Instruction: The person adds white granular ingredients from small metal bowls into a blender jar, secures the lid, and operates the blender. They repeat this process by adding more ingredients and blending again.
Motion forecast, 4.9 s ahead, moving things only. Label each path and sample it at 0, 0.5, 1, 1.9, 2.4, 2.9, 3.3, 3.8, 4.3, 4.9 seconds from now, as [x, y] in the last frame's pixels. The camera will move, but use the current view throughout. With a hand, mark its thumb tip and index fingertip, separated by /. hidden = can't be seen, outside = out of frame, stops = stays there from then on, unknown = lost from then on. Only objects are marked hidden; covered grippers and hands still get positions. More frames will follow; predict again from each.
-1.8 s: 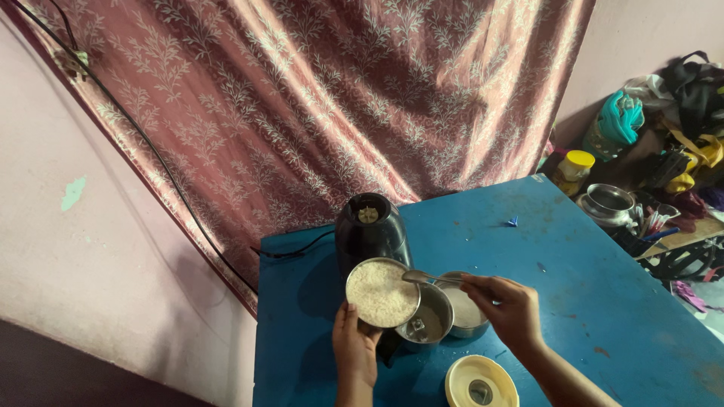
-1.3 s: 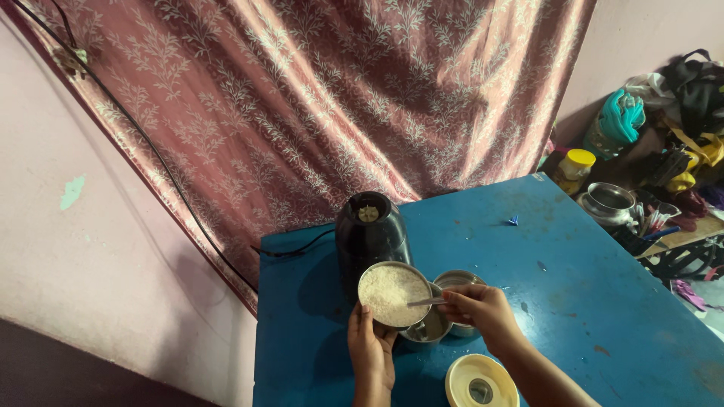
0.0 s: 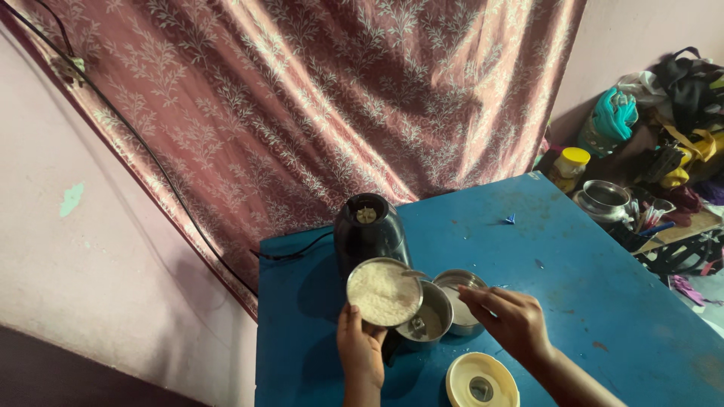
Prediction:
shallow steel dish of white granules: [385, 293] [411, 305] [396, 303] [375, 300] [395, 304] [356, 304] [357, 305] [431, 298] [541, 313] [565, 334]
steel spoon: [436, 283] [424, 288] [421, 284] [424, 289] [414, 307] [434, 292] [465, 296] [440, 297] [571, 332] [571, 332]
left hand: [352, 307]/[356, 298] [371, 302]/[384, 297] [357, 304]/[372, 298] [344, 316]/[346, 306] [365, 315]/[366, 303] [331, 325]/[326, 313] [331, 326]/[327, 315] [393, 308]/[396, 291] [499, 306]/[497, 290] [549, 331]/[531, 318]
right hand: [466, 300]/[463, 288] [450, 283]/[446, 278] [460, 273]/[453, 274] [450, 299]/[449, 287] [441, 296]/[436, 295] [472, 284]/[466, 280] [469, 308]/[468, 298] [479, 284]/[477, 273] [588, 314]/[580, 304] [600, 342]/[606, 327]

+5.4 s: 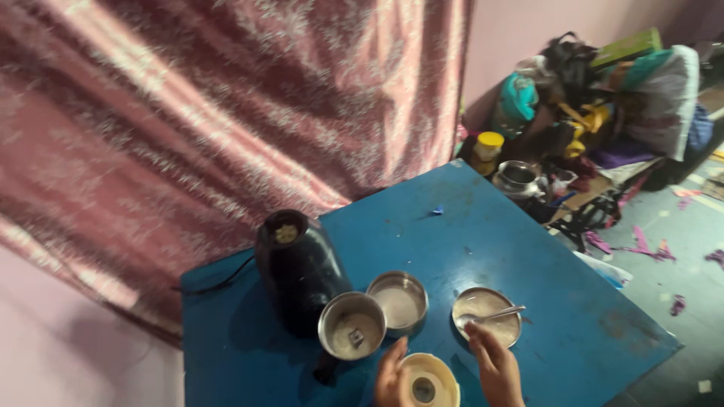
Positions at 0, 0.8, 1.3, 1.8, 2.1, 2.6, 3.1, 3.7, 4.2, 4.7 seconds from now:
steel blender jar with black handle: [352, 328] [352, 328] [352, 328] [352, 328] [349, 352] [342, 346] [348, 353] [286, 254] [256, 219] [256, 234]
cream plastic blender lid: [425, 386] [394, 326] [337, 311] [344, 335] [343, 333] [341, 333] [344, 342] [261, 230] [225, 194] [224, 211]
left hand: [408, 362]/[400, 333] [362, 344]/[358, 316] [295, 313]/[306, 316] [341, 328]/[322, 314] [336, 337]/[318, 315] [335, 344]/[319, 312] [351, 360]/[320, 328] [249, 278]/[238, 249] [213, 232]/[210, 211] [218, 252]/[219, 229]
right hand: [476, 338]/[472, 324] [430, 302]/[415, 290] [377, 287]/[370, 285] [368, 334]/[361, 312] [354, 368]/[332, 304] [358, 374]/[325, 308] [366, 387]/[325, 326] [283, 264]/[256, 196] [237, 225]/[213, 172] [239, 246]/[208, 186]

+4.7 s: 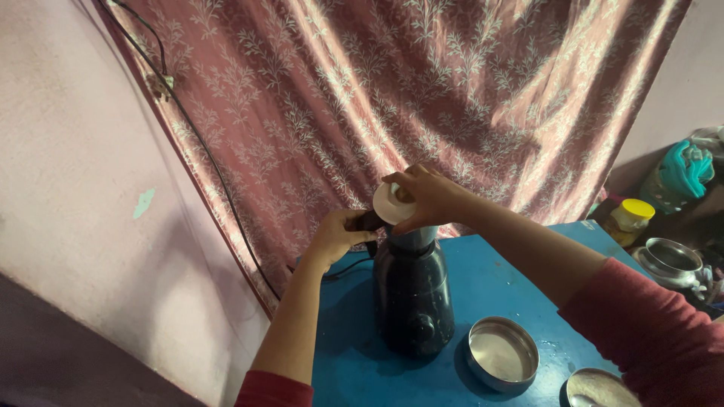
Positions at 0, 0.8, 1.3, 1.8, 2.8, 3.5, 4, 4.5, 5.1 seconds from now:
left hand: [376, 236]/[379, 217] [368, 243]/[369, 225] [384, 265]/[352, 253] [434, 327]/[409, 339] [424, 332]/[408, 333] [430, 336]/[405, 333] stops
right hand: [397, 236]/[384, 179] [393, 238]/[389, 186] [387, 229]/[391, 178] [420, 223]/[384, 194] [415, 223]/[381, 197] [415, 222]/[380, 196] [416, 222]/[383, 195] [415, 223]/[387, 190] [416, 225]/[388, 192]

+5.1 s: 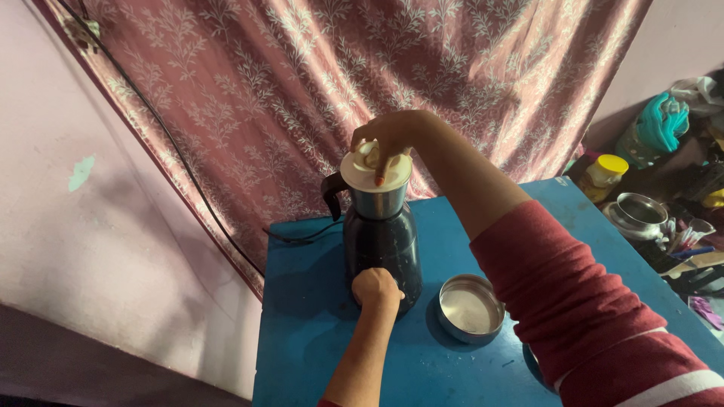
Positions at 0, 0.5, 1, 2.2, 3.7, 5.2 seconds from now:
left hand: [403, 296]/[378, 291] [401, 295]/[377, 293] [401, 294]/[376, 294] [402, 296]/[378, 293] [403, 294]/[380, 290] [404, 288]/[384, 307]

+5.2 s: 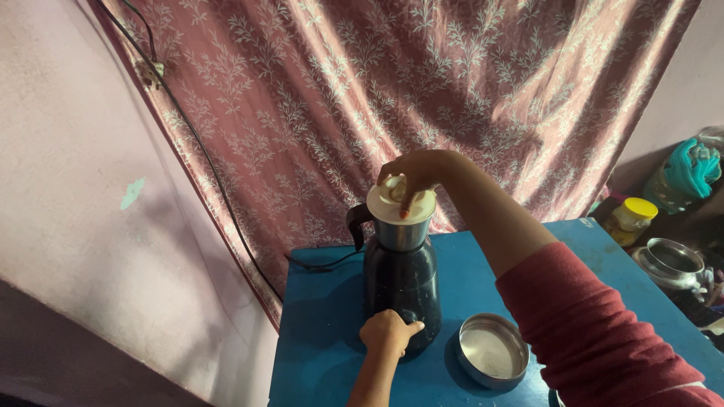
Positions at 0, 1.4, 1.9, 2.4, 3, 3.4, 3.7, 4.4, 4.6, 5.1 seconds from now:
steel blender jar with black handle: [402, 228] [402, 228] [399, 227] [402, 230] [402, 228] [424, 308] [435, 353] [429, 370] stops
cream plastic blender lid: [400, 200] [399, 202] [398, 199] [400, 201] [400, 204] [435, 288] [437, 340] [430, 351] [425, 358] [433, 356]
left hand: [422, 324]/[400, 341] [383, 280]/[369, 322] [395, 241]/[361, 198] [403, 244]/[357, 213] [377, 242]/[366, 220] [408, 328]/[391, 298] [408, 372]/[397, 340] [406, 384]/[397, 358] [404, 393]/[393, 348] [426, 406]/[398, 341]
right hand: [407, 218]/[380, 184] [408, 219]/[379, 186] [406, 219]/[379, 183] [414, 221]/[374, 189] [404, 240]/[386, 176] [435, 340]/[417, 240] [445, 388]/[413, 297] [439, 396]/[412, 324] [436, 403]/[405, 328] [441, 399]/[398, 335]

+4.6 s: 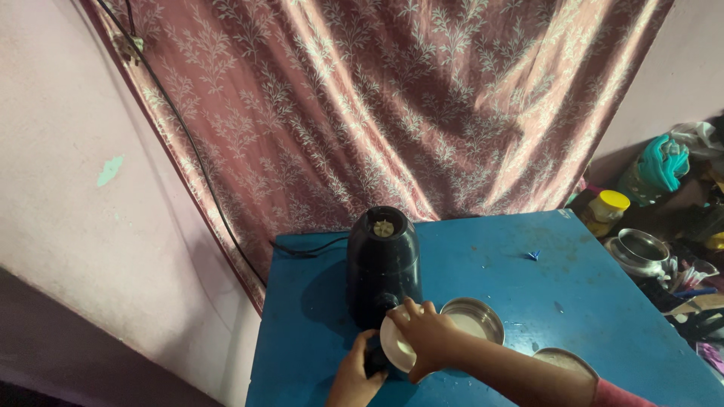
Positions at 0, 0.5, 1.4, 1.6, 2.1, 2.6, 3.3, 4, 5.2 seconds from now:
steel spoon: hidden hidden [563, 384] [563, 384] [563, 384] [563, 384] [593, 381] [462, 331] [448, 354]
steel blender jar with black handle: [408, 356] [413, 355] [421, 347] [419, 338] [419, 339] [420, 342] [419, 341] [430, 348] [434, 351]
cream plastic blender lid: [409, 338] [417, 337] [419, 324] [449, 306] [488, 397] [492, 402] stops
left hand: [387, 373]/[377, 331] [408, 386]/[382, 324] [419, 382]/[395, 320] [420, 381]/[391, 320] [420, 380]/[390, 320] [420, 383]/[393, 322] [421, 381]/[393, 320] [427, 387]/[398, 326] [430, 392]/[399, 329]
right hand: [418, 382]/[390, 311] [423, 379]/[383, 317] [424, 357]/[396, 291] [456, 329]/[443, 263] outside/[504, 382] outside/[546, 401] [619, 395]/[611, 391] [480, 343]/[459, 325] [483, 364]/[475, 354]

